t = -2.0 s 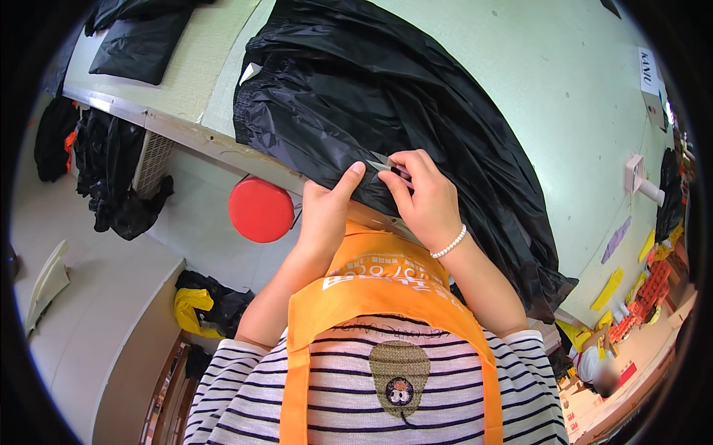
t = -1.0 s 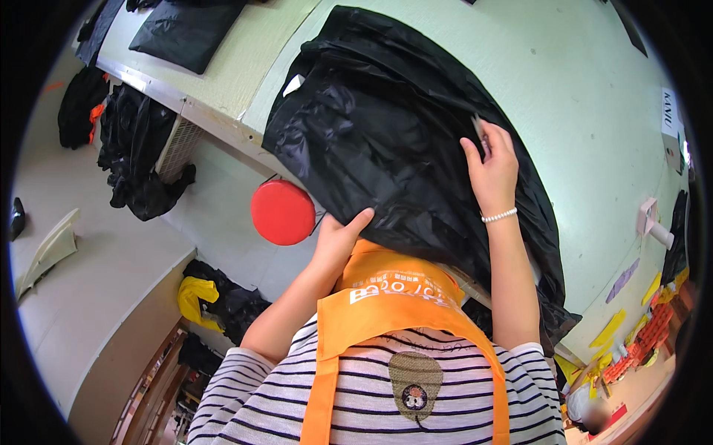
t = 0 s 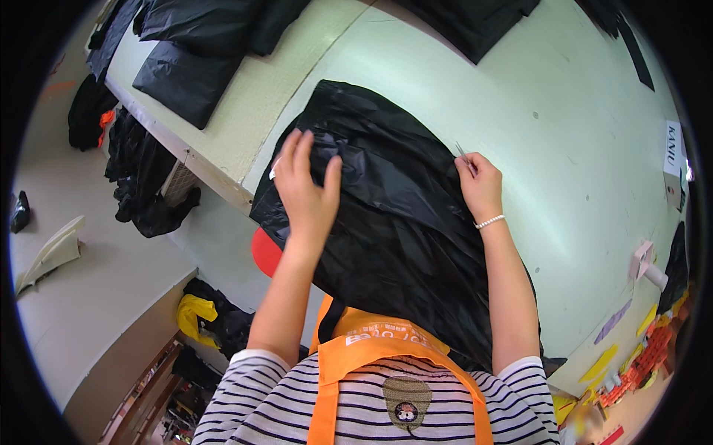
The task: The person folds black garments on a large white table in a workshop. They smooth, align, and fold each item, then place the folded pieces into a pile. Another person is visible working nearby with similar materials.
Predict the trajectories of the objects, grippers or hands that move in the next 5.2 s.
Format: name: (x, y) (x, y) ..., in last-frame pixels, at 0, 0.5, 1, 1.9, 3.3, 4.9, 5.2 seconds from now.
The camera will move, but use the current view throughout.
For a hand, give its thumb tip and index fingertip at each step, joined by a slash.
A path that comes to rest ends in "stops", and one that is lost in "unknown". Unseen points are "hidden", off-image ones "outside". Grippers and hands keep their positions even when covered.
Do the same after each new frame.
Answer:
black trousers: (401, 222) (377, 226) (371, 232) (399, 203) (403, 218) (511, 331) (511, 331)
pink-handled thread snips: (467, 161) (382, 108) (358, 110) (304, 219) (288, 228) (565, 346) (570, 354)
left hand: (336, 159)/(314, 133) (323, 87)/(318, 91) (316, 94)/(306, 90) (278, 196)/(269, 196) (269, 195)/(265, 174) (360, 205)/(328, 184) (354, 202)/(325, 180)
right hand: (458, 160)/(463, 163) (381, 118)/(388, 106) (366, 118)/(372, 105) (301, 223)/(308, 207) (294, 219)/(308, 214) (562, 349)/(567, 346) (533, 348)/(531, 346)

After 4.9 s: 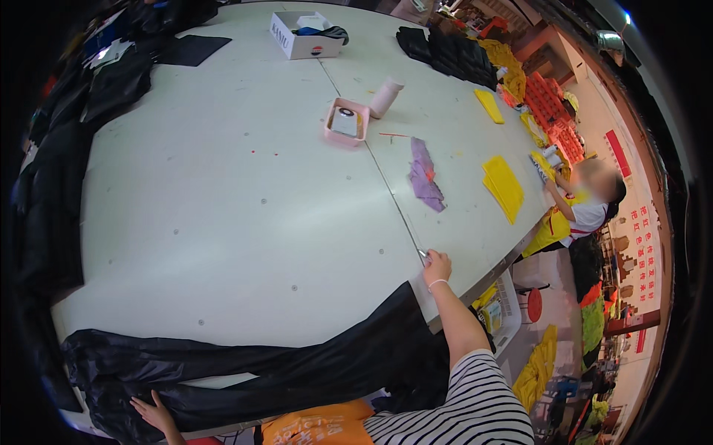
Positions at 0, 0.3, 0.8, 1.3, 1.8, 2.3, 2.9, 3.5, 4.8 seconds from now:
black trousers: (234, 384) (234, 384) (237, 362) (210, 355) (232, 320) (239, 306) (172, 366) (136, 390) (164, 361)
left hand: (151, 392)/(131, 396) (151, 393)/(132, 395) (149, 399)/(131, 400) (149, 396)/(131, 400) (124, 381)/(103, 376) (120, 381)/(109, 375) (124, 387)/(114, 392) (136, 427)/(148, 441) (96, 380)/(80, 373)
right hand: (428, 263)/(430, 253) (376, 320)/(378, 318) (381, 287)/(383, 281) (383, 303)/(385, 299) (373, 225)/(381, 225) (373, 215)/(380, 219) (468, 159)/(457, 157) (109, 326)/(108, 320) (206, 352)/(197, 326)

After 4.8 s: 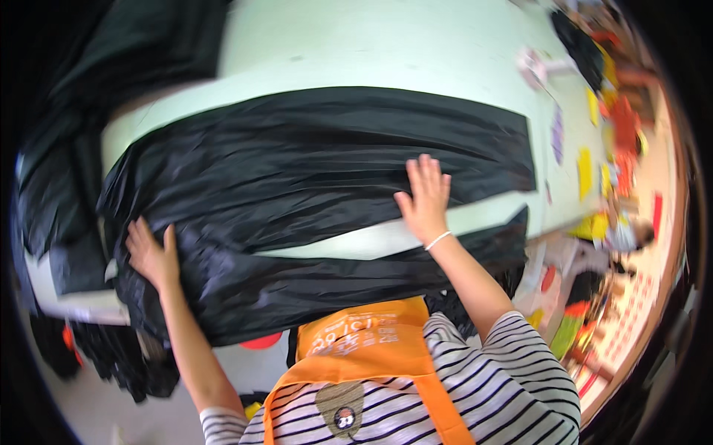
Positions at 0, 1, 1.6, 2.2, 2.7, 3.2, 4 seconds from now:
black trousers: (312, 200) (418, 189) (484, 177) (486, 174) (484, 172) stops
pink-handled thread snips: (548, 192) (548, 192) (541, 188) (543, 225) (543, 218) (545, 226) (550, 245)
left hand: (167, 227)/(139, 218) (187, 282)/(161, 311) (519, 214)/(511, 186) (532, 207)/(529, 210) (536, 208)/(533, 209) (536, 208)/(533, 210) (537, 203)/(534, 203)
right hand: (402, 196)/(413, 166) (525, 249)/(528, 249) (537, 193)/(540, 187) (536, 226)/(539, 219) (535, 222)/(539, 219) (536, 220)/(536, 218) (541, 250)/(540, 245)

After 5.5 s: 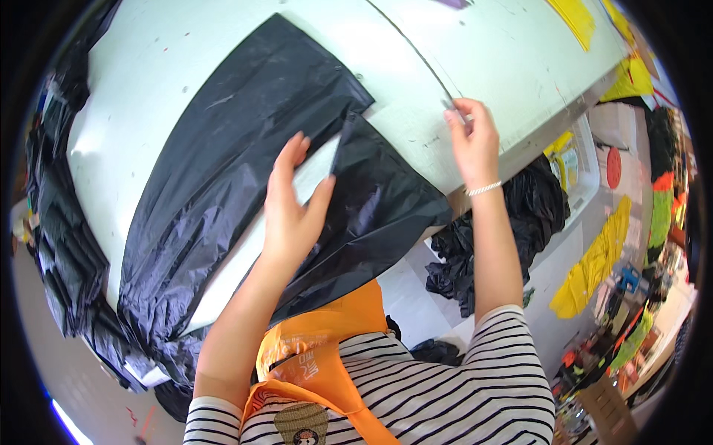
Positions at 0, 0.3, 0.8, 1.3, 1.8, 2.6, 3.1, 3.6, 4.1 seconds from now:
black trousers: (239, 200) (239, 200) (210, 306) (229, 267) (247, 260) (263, 202) stops
pink-handled thread snips: (458, 112) (458, 98) stops
purple wiping cloth: (451, 3) (451, 3) (451, 3) (451, 3) (451, 3) outside outside (246, 82) (192, 166)
left hand: (317, 185)/(295, 144) (185, 312)/(167, 309) (194, 359)/(204, 374) (197, 370)/(205, 371) (184, 382)/(186, 379) (177, 305)/(153, 302) (247, 214)/(201, 188) (247, 216)/(193, 195) (245, 215)/(196, 194)
right hand: (446, 116)/(454, 108) (440, 122)/(446, 103) (548, 105)/(520, 99) (535, 187)/(525, 158) (510, 200)/(501, 173) outside (326, 4)/outside (247, 95)/(230, 81) (188, 190)/(174, 177)

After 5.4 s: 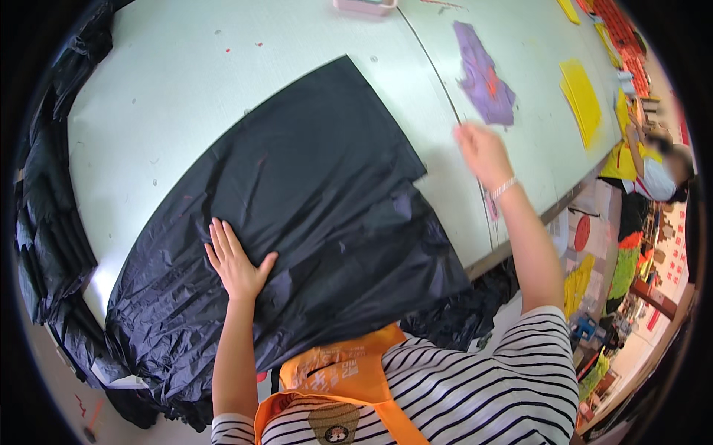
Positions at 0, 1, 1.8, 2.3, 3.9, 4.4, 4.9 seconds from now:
black trousers: (290, 239) (290, 239) (284, 233) (292, 229) (335, 256) (230, 281) (225, 289)
pink-handled thread snips: (492, 206) (478, 182) (421, 160) (413, 156) (505, 195) stops
left hand: (274, 251)/(223, 221) (382, 220)/(380, 179) (394, 154)/(394, 149) (393, 159)/(394, 153) (177, 288)/(155, 277) (190, 381)/(204, 383) (178, 380)/(181, 370)
right hand: (459, 136)/(462, 132) (479, 187)/(486, 182) (413, 168)/(428, 156) (410, 163)/(424, 155) (483, 212)/(490, 205) (482, 264)/(484, 258) (455, 223)/(478, 203)

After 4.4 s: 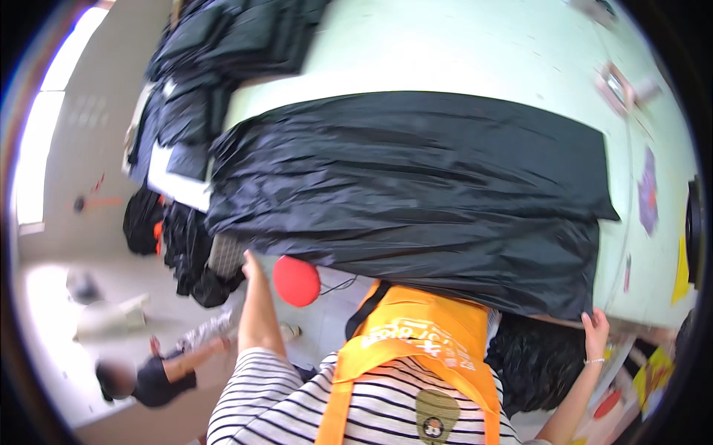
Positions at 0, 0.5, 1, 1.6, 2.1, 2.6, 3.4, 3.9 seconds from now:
black trousers: (412, 189) (400, 192) (430, 195) (474, 187) (501, 186) stops
purple wiping cloth: (648, 191) (648, 191) (648, 191) (648, 191) (647, 189) (531, 194) (615, 253) (636, 183)
left hand: (250, 245)/(256, 260) (244, 233)/(255, 229) (244, 230)/(252, 235) (237, 225)/(249, 226) (504, 267)/(515, 223) (510, 246)/(513, 202) (512, 245)/(518, 192) (509, 249)/(506, 197)
right hand: (588, 320)/(590, 317) (589, 275)/(603, 276) (593, 253)/(600, 254) (632, 231)/(632, 232) (642, 192)/(651, 185) (521, 202)/(523, 186) (609, 242)/(611, 236) (630, 184)/(630, 176)

